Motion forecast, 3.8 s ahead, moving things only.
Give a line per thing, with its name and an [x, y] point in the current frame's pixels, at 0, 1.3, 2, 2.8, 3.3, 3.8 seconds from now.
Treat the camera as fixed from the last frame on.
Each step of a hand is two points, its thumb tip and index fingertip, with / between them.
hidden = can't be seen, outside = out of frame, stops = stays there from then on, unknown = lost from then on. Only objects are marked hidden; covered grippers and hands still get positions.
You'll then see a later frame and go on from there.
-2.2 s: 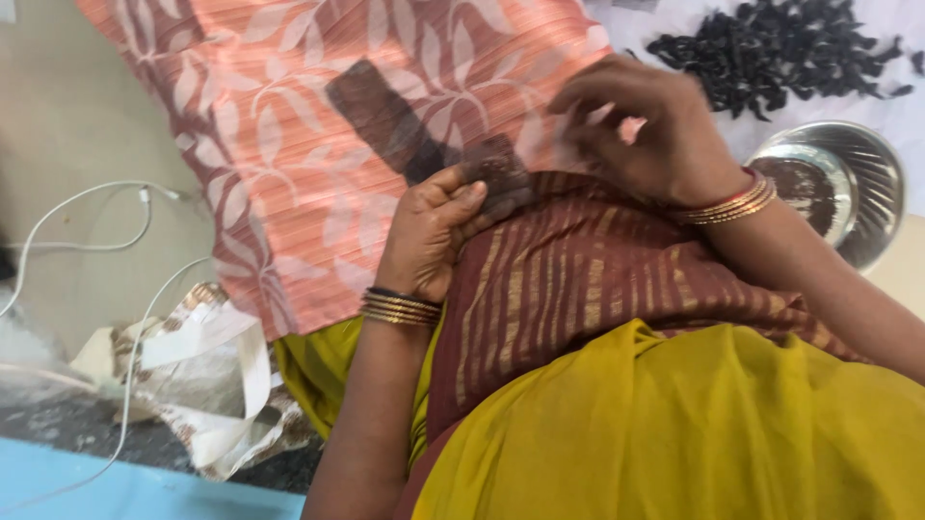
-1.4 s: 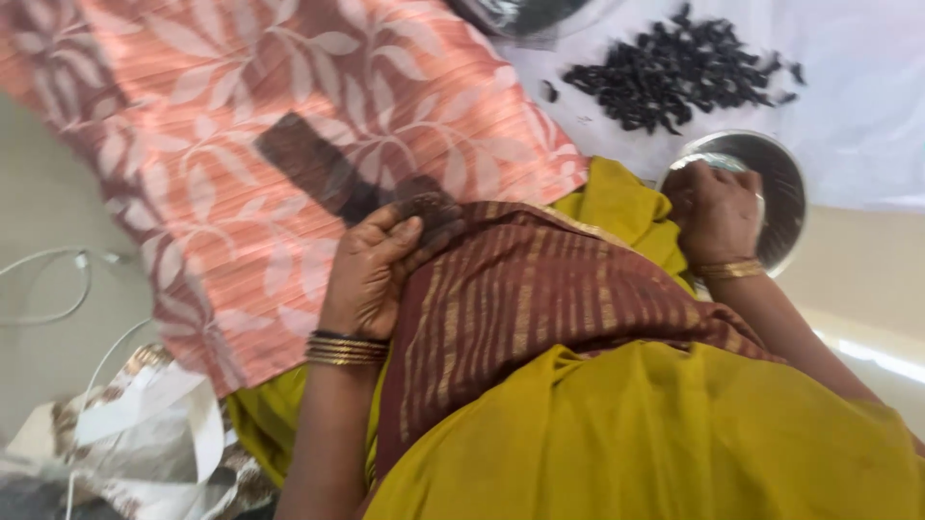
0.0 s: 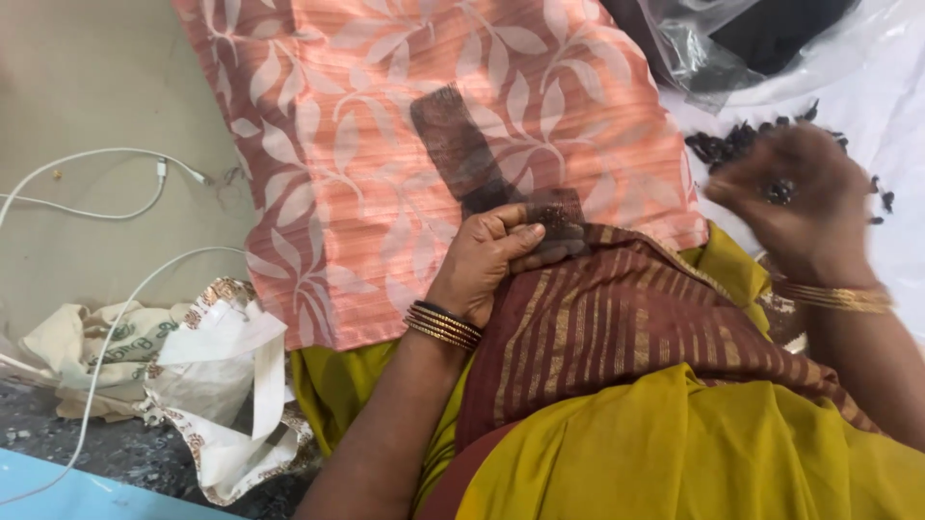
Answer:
small black mesh piece: [555, 222] [574, 232] [573, 235] stops
left hand: [542, 228]/[560, 217] [559, 231]/[580, 221] [562, 237]/[578, 231] [558, 241]/[579, 233] [567, 241]/[580, 234] [564, 235]/[579, 227]
right hand: [711, 185]/[755, 162] [609, 237]/[595, 206] [609, 245]/[599, 238] [605, 248]/[601, 236] [612, 241]/[607, 223] [613, 231]/[611, 217]

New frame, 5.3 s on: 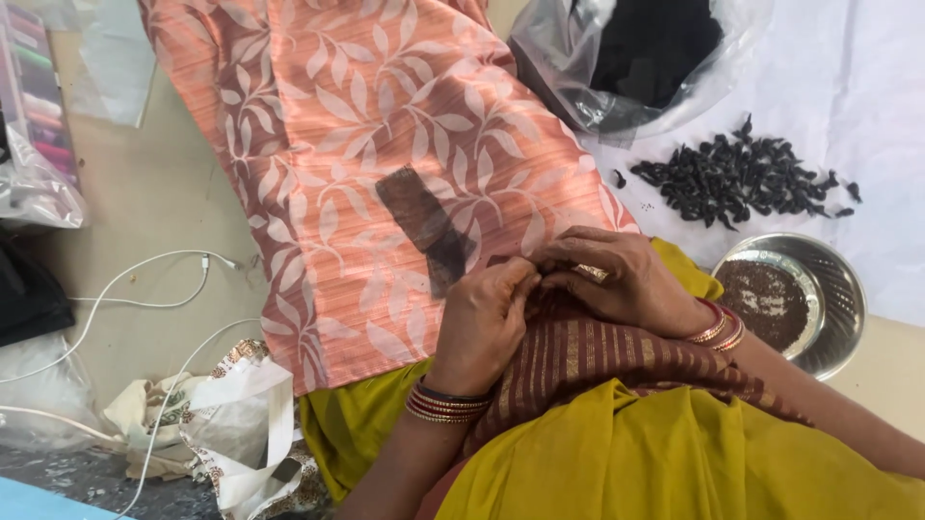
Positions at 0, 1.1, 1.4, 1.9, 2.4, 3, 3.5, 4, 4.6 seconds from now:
small black mesh piece: [539, 270] [538, 273] [536, 272] [537, 276] [540, 275] [538, 279] [538, 282] stops
left hand: [530, 279]/[530, 277] [532, 278]/[532, 266] [529, 278]/[528, 267] [533, 279]/[515, 253] [538, 292]/[534, 276] [531, 286]/[527, 274] [532, 293]/[531, 279] [528, 295]/[522, 285] [535, 296]/[532, 284]
right hand: [554, 286]/[539, 255] [564, 275]/[553, 257] [561, 287]/[543, 272] [556, 293]/[547, 281] [556, 282]/[551, 267] [553, 288]/[538, 259] [551, 292]/[541, 278] [557, 298]/[533, 281] [554, 290]/[550, 284]

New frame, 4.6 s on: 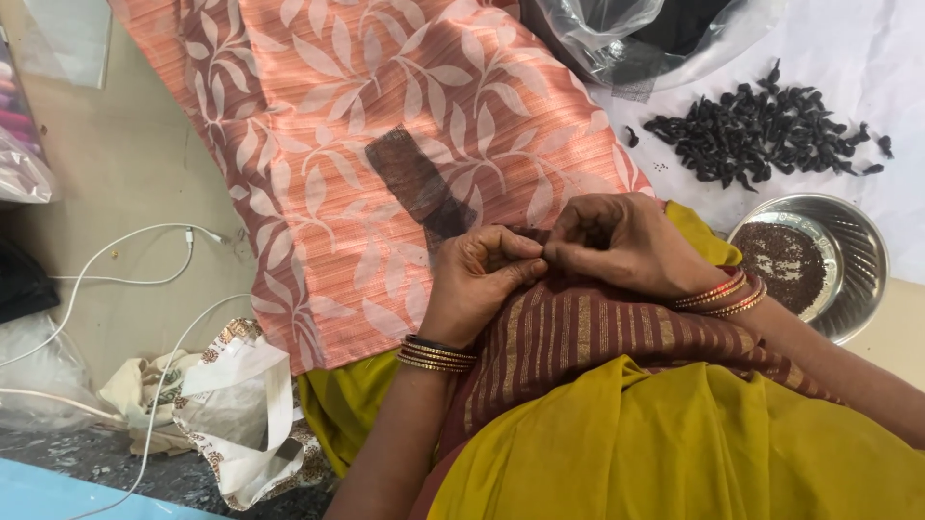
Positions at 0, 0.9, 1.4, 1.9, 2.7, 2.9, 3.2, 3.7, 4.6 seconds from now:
small black mesh piece: [545, 256] [521, 256] [542, 248] [538, 245] [546, 249] [547, 247] [549, 245] [547, 239] [553, 236]
left hand: [541, 263]/[537, 252] [521, 259]/[498, 236] [537, 242]/[532, 246] [529, 241]/[501, 222] [534, 249]/[509, 228] [536, 246]/[511, 226] [550, 250]/[533, 244] [528, 228]/[559, 260] [556, 246]/[556, 232]
right hand: [561, 258]/[556, 251] [557, 269]/[531, 240] [553, 243]/[554, 269] [549, 236]/[548, 232] [566, 254]/[561, 187] [565, 247]/[573, 197] [560, 245]/[585, 199] [572, 230]/[599, 202] [568, 230]/[608, 194]

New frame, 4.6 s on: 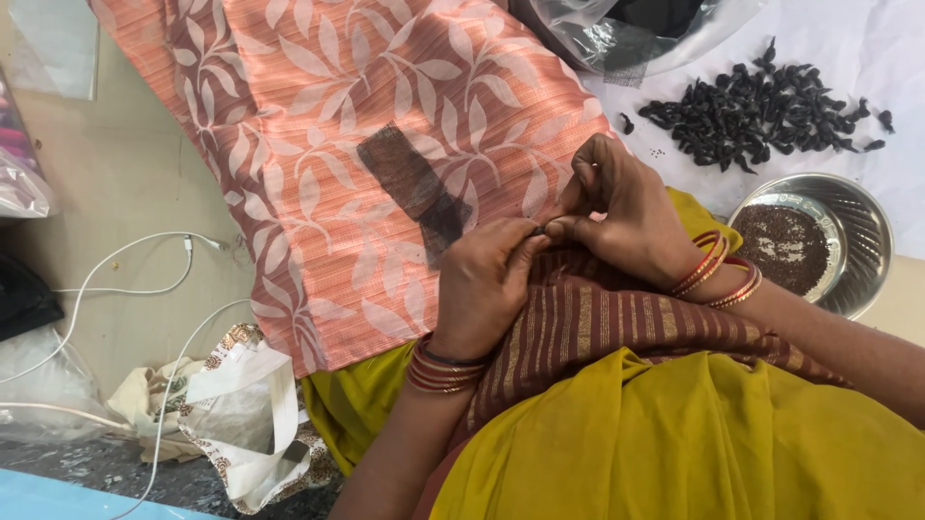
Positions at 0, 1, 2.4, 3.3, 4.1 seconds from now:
small black mesh piece: [541, 230] [510, 224] [480, 211] [466, 207] [461, 205]
left hand: [544, 240]/[543, 225] [511, 229]/[516, 237] [470, 214]/[476, 209] [455, 208]/[463, 206] [451, 206]/[457, 206]
right hand: [556, 223]/[594, 185] [553, 244]/[507, 200] [540, 202]/[537, 199] [523, 209]/[504, 193] [520, 207]/[517, 193]

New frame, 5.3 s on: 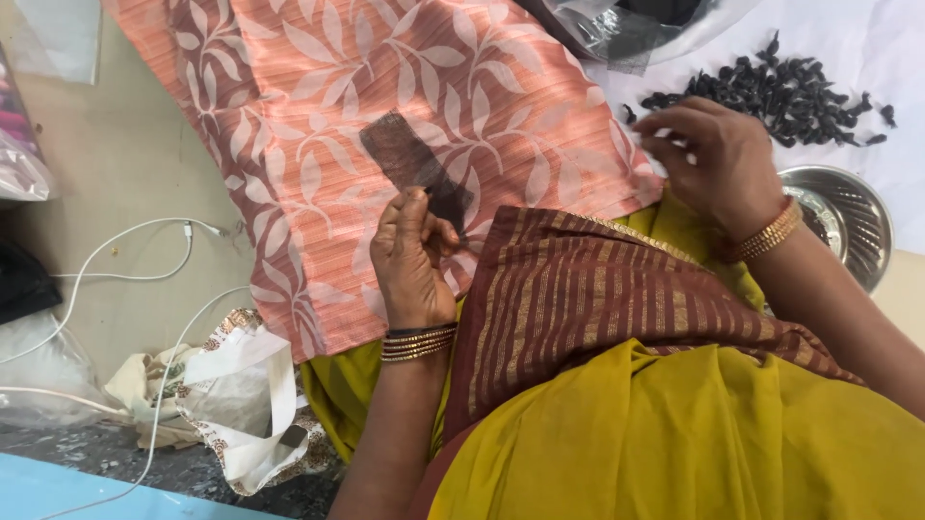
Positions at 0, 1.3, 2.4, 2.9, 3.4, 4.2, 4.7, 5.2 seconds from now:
right hand: [644, 136]/[643, 132] [656, 101]/[662, 101] [678, 189]/[671, 174] [657, 187]/[661, 147] [680, 164]/[671, 141] [666, 166]/[659, 144] [661, 153]/[680, 129] [650, 145]/[665, 122]

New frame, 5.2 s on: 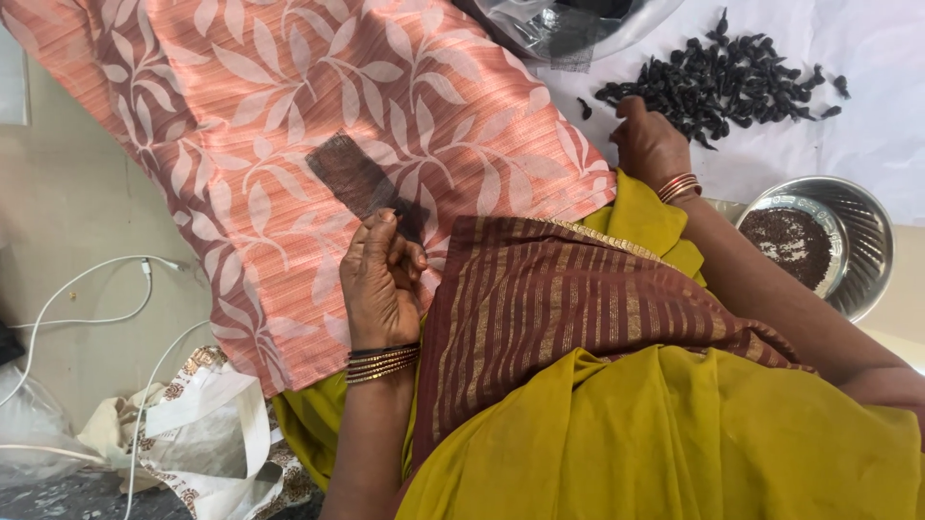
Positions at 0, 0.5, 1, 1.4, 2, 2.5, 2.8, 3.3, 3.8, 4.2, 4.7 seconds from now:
right hand: [616, 134]/[628, 110] [635, 132]/[635, 119] [820, 251]/[856, 215] [661, 165]/[643, 151] [643, 158]/[617, 136] [635, 152]/[634, 148] [629, 157]/[634, 141] [808, 207]/[817, 198] [660, 185]/[655, 146] [634, 176]/[632, 141] [649, 158]/[642, 146]

